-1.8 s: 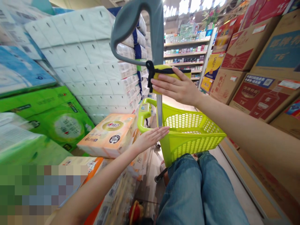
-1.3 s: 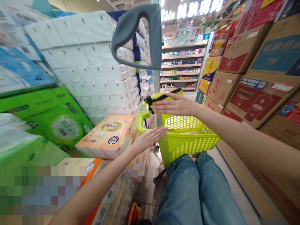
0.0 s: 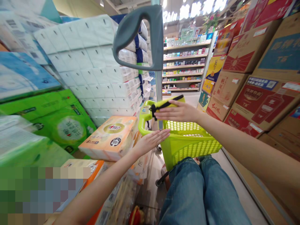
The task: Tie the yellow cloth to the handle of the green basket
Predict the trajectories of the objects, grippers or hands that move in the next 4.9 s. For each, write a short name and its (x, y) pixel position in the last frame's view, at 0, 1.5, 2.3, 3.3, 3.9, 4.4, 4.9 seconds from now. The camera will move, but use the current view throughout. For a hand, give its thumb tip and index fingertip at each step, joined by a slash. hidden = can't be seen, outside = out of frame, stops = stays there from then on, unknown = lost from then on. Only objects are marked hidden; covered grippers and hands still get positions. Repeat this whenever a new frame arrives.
yellow cloth with black trim: (166, 104) (168, 74) (177, 126) (193, 135) (177, 130) (199, 136) (201, 136)
green wheeled shopping basket: (185, 136) (187, 133) (191, 130) (196, 131) (194, 130) (194, 131) (196, 132)
left hand: (156, 139)/(169, 135) (155, 139)/(170, 135) (161, 143)/(169, 133) (166, 142)/(170, 126) stops
right hand: (169, 116)/(157, 120) (166, 94)/(153, 91) (185, 134)/(174, 122) (197, 144)/(189, 132) (180, 141)/(172, 128) (203, 148)/(195, 133) (204, 149)/(196, 135)

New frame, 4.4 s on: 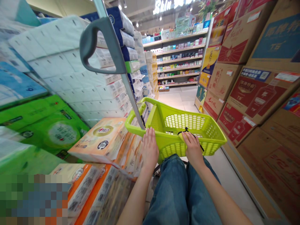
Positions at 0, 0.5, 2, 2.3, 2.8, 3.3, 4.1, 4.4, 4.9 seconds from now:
yellow cloth with black trim: (186, 135) (187, 135) (192, 136) (182, 135) (186, 136) (166, 133) (168, 135) (171, 135) (175, 134)
left hand: (153, 144)/(154, 128) (153, 144)/(155, 128) (157, 150)/(156, 133) (155, 149)/(157, 132) (160, 145)/(157, 132) (155, 147)/(157, 132) stops
right hand: (190, 147)/(182, 132) (190, 148)/(183, 134) (194, 151)/(187, 136) (183, 149)/(177, 133) (189, 150)/(182, 134) (169, 147)/(162, 132) (172, 148)/(166, 132) (177, 149)/(169, 133) (176, 148)/(171, 132)

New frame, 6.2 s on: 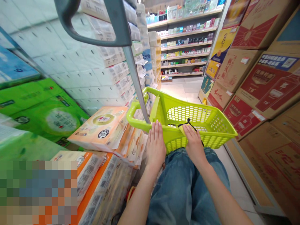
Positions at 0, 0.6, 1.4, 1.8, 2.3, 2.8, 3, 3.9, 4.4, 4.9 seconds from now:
yellow cloth with black trim: (185, 128) (168, 124) (173, 125) (186, 128) (173, 125) (191, 128) (196, 128) (199, 128) (178, 126) (178, 126)
right hand: (191, 142)/(182, 126) (171, 137)/(162, 122) (174, 140)/(169, 123) (191, 142)/(183, 125) (175, 139)/(170, 123) (194, 143)/(187, 126) (194, 143)/(189, 126) (196, 144)/(192, 126) (183, 143)/(175, 125) (179, 143)/(174, 125)

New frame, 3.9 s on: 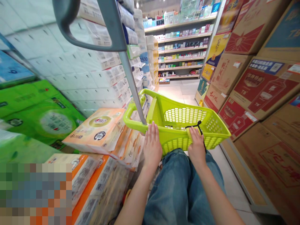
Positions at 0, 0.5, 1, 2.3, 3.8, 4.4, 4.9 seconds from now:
yellow cloth with black trim: (194, 129) (174, 127) (174, 128) (174, 127) (167, 127) (192, 130) (167, 126)
right hand: (191, 144)/(187, 127) (178, 144)/(171, 126) (174, 144)/(169, 126) (178, 144)/(169, 126) (168, 143)/(163, 125) (191, 146)/(186, 128) (171, 143)/(162, 125)

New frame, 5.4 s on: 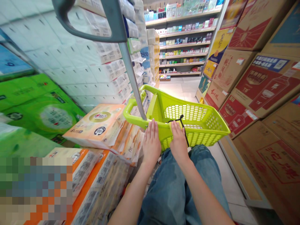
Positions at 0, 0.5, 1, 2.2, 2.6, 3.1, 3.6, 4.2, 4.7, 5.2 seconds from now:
yellow cloth with black trim: (176, 124) (184, 125) (164, 122) (187, 126) (195, 127) (216, 129) (202, 128) (228, 131) (203, 128) (229, 132)
green wheeled shopping basket: (178, 119) (178, 120) (179, 119) (178, 119) (179, 119) (175, 120) (172, 120) stops
left hand: (155, 138)/(156, 122) (155, 139)/(156, 122) (156, 137)/(156, 122) (155, 138)/(156, 122) (165, 134)/(168, 121) (187, 138)/(193, 125) (190, 139)/(193, 126) stops
right hand: (175, 139)/(170, 121) (186, 141)/(179, 123) (165, 137)/(157, 120) (190, 142)/(182, 124) (197, 140)/(189, 126) (216, 142)/(211, 126) (201, 140)/(198, 124) (224, 142)/(223, 126) (203, 142)/(197, 125) (222, 143)/(222, 127)

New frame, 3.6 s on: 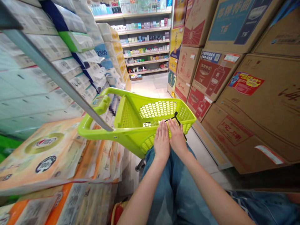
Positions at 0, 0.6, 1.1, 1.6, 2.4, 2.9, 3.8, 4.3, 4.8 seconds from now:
yellow cloth with black trim: (173, 122) (194, 119) (174, 122) (195, 119) (195, 120) (173, 122) (173, 122) (195, 120) (172, 123)
right hand: (175, 134)/(169, 120) (193, 130)/(190, 116) (177, 135)/(168, 121) (192, 131)/(190, 117) (196, 130)/(192, 117) (174, 136)/(167, 122) (174, 135)/(167, 122) (196, 131)/(190, 117) (174, 135)/(166, 122)

